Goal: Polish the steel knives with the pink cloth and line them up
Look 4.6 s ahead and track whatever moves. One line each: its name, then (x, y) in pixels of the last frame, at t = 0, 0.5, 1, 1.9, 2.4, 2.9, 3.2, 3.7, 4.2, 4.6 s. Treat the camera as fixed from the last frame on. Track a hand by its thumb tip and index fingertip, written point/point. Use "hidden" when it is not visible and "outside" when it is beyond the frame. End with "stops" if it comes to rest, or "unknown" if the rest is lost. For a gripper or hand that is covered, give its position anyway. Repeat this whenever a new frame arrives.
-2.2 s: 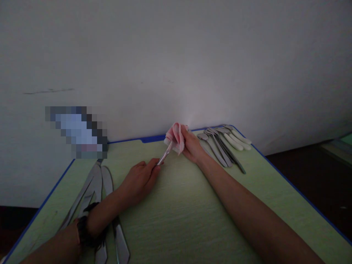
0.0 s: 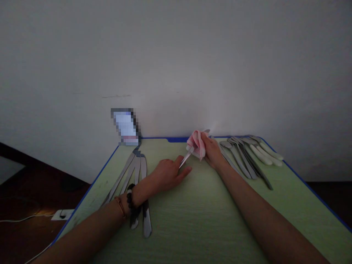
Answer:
left hand: (189, 168)/(182, 163) (185, 165)/(183, 163) (179, 171)/(180, 167) stops
right hand: (200, 132)/(194, 139) (201, 133)/(195, 141) (202, 131)/(196, 138) (202, 132)/(195, 141) (209, 128)/(207, 138) (207, 128)/(207, 139) stops

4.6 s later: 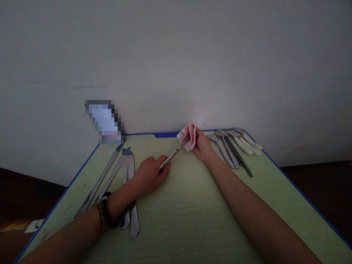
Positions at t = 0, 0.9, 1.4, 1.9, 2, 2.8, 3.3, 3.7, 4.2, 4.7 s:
left hand: (167, 166)/(168, 164) (167, 165)/(169, 164) (167, 165)/(168, 164) (167, 165)/(168, 164) (167, 165)/(168, 165) (167, 165)/(168, 164) (167, 164)/(167, 164) (167, 161)/(169, 158) (168, 163)/(172, 154) (167, 162)/(173, 151)
right hand: (192, 123)/(193, 133) (191, 122)/(190, 131) (192, 122)/(190, 131) (191, 123)/(189, 131) (191, 123)/(189, 130) (192, 124)/(188, 130) (192, 124)/(189, 130) (197, 123)/(192, 127) (199, 123)/(193, 126) (196, 124)/(191, 127)

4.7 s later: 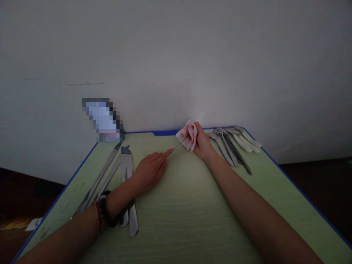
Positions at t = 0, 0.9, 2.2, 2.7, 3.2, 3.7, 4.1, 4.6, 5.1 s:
left hand: (166, 161)/(172, 149) (165, 160)/(170, 150) (166, 160)/(169, 153) (166, 160)/(170, 155) stops
right hand: (195, 122)/(190, 125) (195, 120)/(190, 126) (195, 120)/(189, 126) (194, 121)/(189, 127) (194, 122)/(188, 126) (193, 122)/(189, 126) (192, 126)/(190, 129) (188, 125)/(187, 126) (189, 124)/(187, 126)

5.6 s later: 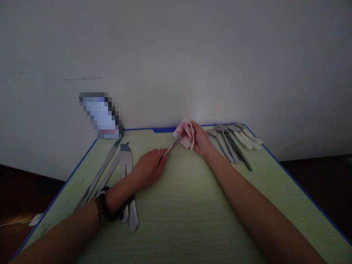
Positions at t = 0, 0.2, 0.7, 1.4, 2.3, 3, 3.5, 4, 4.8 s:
steel table knife: (174, 144) (174, 145) (174, 145) (174, 144) (174, 145) (174, 144) (183, 144) (183, 149) (182, 146)
pink cloth: (185, 133) (185, 134) (184, 133) (186, 133) (183, 134) (184, 132) (192, 129) (195, 131) (190, 131)
left hand: (166, 157)/(170, 153) (166, 157)/(170, 153) (166, 157)/(170, 154) (167, 157)/(170, 154) (166, 156)/(169, 155) (166, 157)/(169, 156) (170, 159)/(168, 162) (170, 169)/(163, 174) (172, 168)/(164, 173)
right hand: (189, 121)/(186, 124) (189, 121)/(186, 123) (189, 121)/(185, 123) (192, 118)/(186, 124) (184, 125)/(183, 123) (185, 121)/(184, 122) (195, 116)/(194, 119) (202, 116)/(197, 122) unknown

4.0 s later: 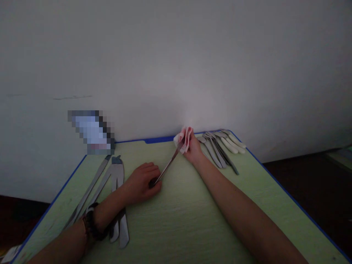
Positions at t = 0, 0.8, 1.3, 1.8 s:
pink cloth: (184, 140) (179, 141) (175, 141) (174, 142)

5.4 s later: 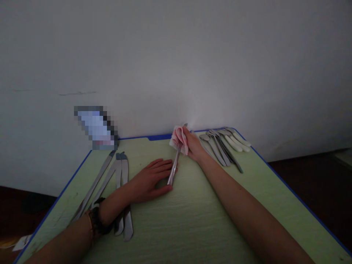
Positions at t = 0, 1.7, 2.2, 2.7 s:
left hand: (171, 188)/(180, 170) (171, 187)/(179, 171) (167, 182)/(178, 167) (168, 181)/(178, 167)

